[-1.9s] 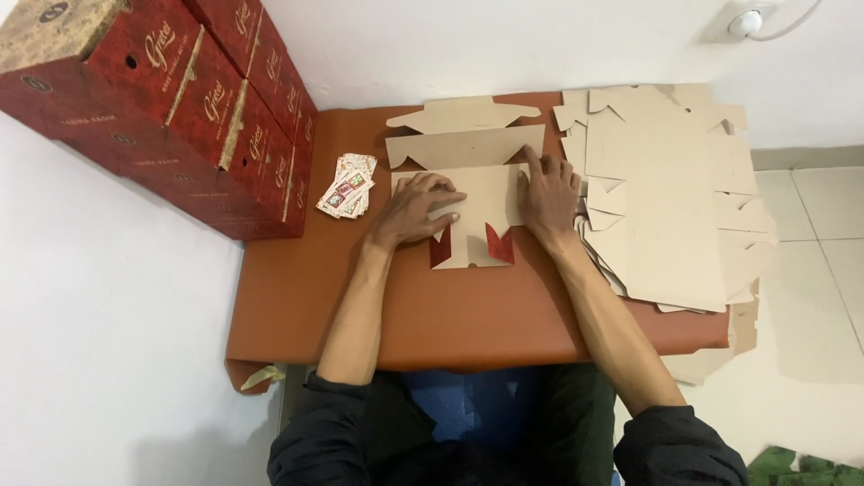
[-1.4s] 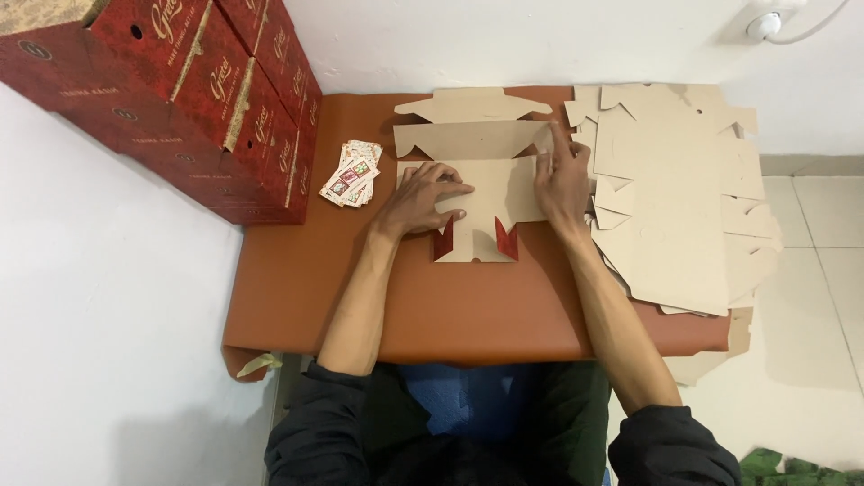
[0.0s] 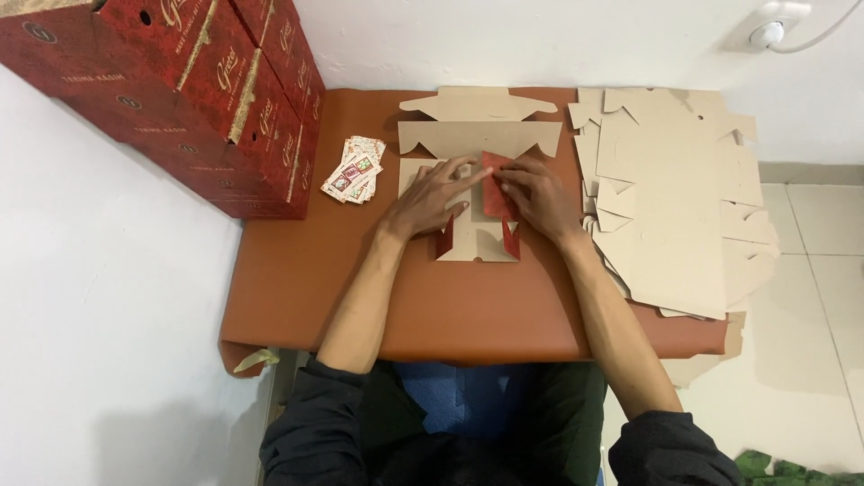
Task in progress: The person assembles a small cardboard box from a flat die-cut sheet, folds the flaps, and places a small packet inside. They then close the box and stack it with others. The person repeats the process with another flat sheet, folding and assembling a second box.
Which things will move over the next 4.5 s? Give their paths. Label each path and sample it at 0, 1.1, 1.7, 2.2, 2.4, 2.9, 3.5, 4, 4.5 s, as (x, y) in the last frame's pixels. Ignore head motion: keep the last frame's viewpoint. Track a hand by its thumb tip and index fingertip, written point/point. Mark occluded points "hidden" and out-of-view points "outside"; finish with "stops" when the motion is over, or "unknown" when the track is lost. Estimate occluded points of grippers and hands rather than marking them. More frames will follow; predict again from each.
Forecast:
left hand: (465, 203)/(490, 168) (464, 203)/(484, 191) (413, 163)/(422, 148) (419, 152)/(429, 137) (440, 172)/(448, 153) (441, 176)/(450, 163) (443, 196)/(440, 173) (452, 230)/(443, 170) (426, 219)/(431, 148)
right hand: (503, 184)/(497, 173) (508, 212)/(502, 184) (486, 194)/(500, 188) (486, 190)/(492, 180) (487, 190)/(492, 183) (481, 198)/(470, 190) (480, 197)/(469, 190) (482, 191)/(477, 177) (543, 138)/(553, 112)

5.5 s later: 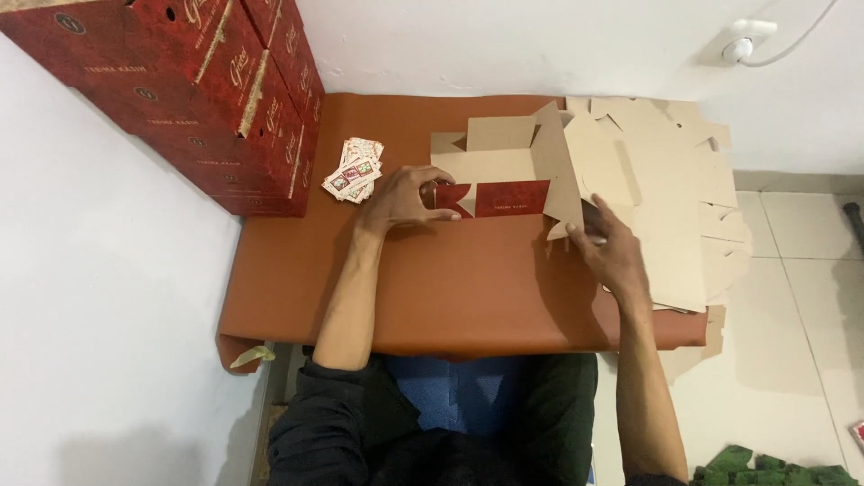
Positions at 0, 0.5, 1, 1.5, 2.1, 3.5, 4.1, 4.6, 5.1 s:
red and tan die-cut cardboard box: (510, 171) (507, 165) (508, 163) (507, 161) (508, 162) (509, 159) (489, 150) stops
left hand: (455, 222)/(450, 188) (448, 197)/(445, 191) (467, 187)/(472, 179) (471, 185)/(479, 175) (479, 189)/(482, 176) (490, 193)/(490, 182) (471, 184)/(471, 172) stops
right hand: (564, 227)/(593, 195) (506, 183)/(500, 175) (495, 186)/(490, 179) (497, 185)/(493, 178) (493, 188)/(493, 178) (501, 190)/(496, 183) (557, 202)/(539, 196) (506, 182)/(510, 171) (501, 187)/(505, 181)

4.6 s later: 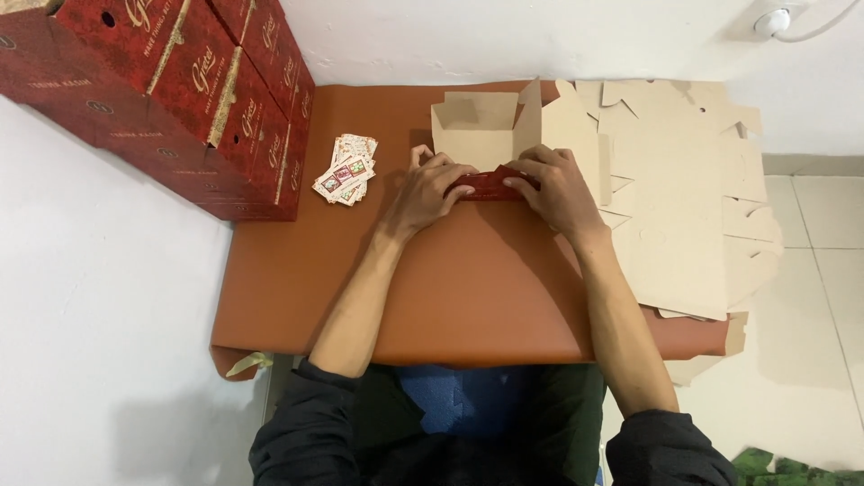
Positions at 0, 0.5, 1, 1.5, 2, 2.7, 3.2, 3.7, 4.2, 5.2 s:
red and tan die-cut cardboard box: (491, 149) (490, 147) (491, 147) (486, 147) (487, 161) (488, 175) (477, 146) (483, 145) (486, 139) (496, 138)
left hand: (474, 189)/(475, 173) (475, 188)/(475, 173) (477, 189)/(475, 173) (475, 189)/(472, 180) (479, 216)/(476, 205) (422, 166)/(449, 169) (454, 178)/(450, 175) (473, 177)/(466, 176) (475, 171)/(468, 169) (432, 190)/(450, 141)
right hand: (506, 181)/(510, 169) (502, 186)/(507, 180) (492, 191)/(499, 181) (494, 181)/(505, 165) (488, 192)/(508, 202) (544, 150)/(539, 137) (493, 197)/(504, 188) (520, 158)/(518, 151) (505, 187)/(511, 177) (521, 173)/(524, 165)

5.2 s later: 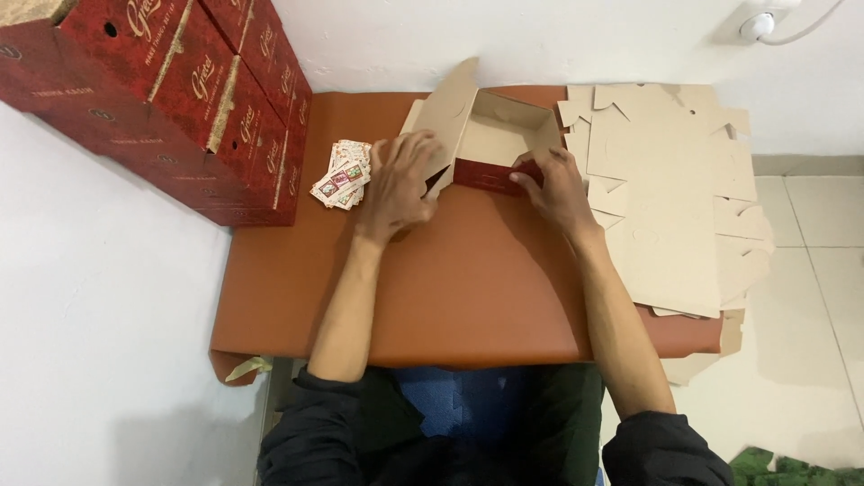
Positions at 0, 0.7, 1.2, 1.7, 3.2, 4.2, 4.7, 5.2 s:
red and tan die-cut cardboard box: (489, 143) (471, 152) stops
left hand: (427, 195)/(444, 147) (398, 180)/(403, 180) (470, 192)/(485, 174) (466, 194)/(488, 165) (418, 179)/(451, 175) (448, 176)/(448, 174) (449, 174)/(444, 173) (459, 175)/(463, 172)
right hand: (514, 177)/(516, 169) (500, 187)/(503, 177) (495, 188)/(501, 180) (496, 192)/(502, 180) (486, 183)/(497, 173) stops

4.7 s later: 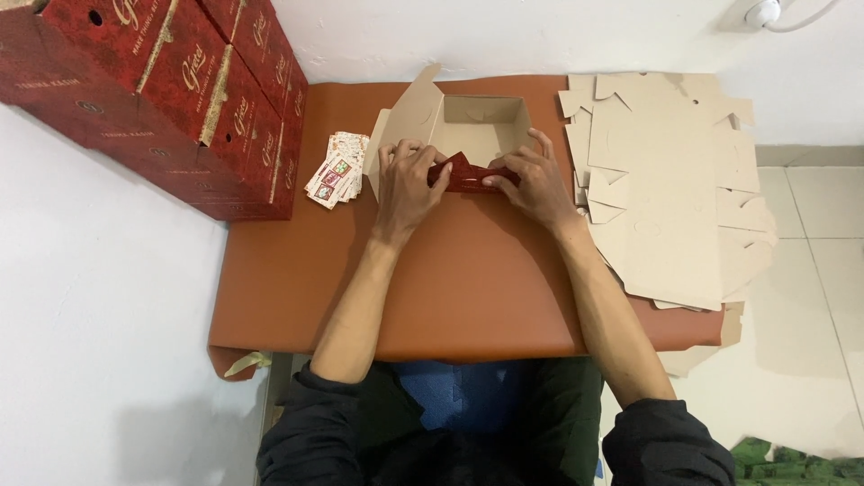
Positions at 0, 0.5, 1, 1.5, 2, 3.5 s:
red and tan die-cut cardboard box: (473, 139) (472, 138) (473, 137) (476, 136) (478, 139) (481, 182)
left hand: (448, 166)/(442, 165) (458, 166)/(462, 164) (463, 170)/(457, 167) (467, 175)/(459, 171) (461, 177)/(463, 177) (340, 147)/(337, 152)
right hand: (486, 178)/(492, 169) (485, 179)/(493, 168) (485, 178)/(491, 169) (478, 179)/(476, 166) (528, 148)/(524, 133) (539, 151)/(521, 145)

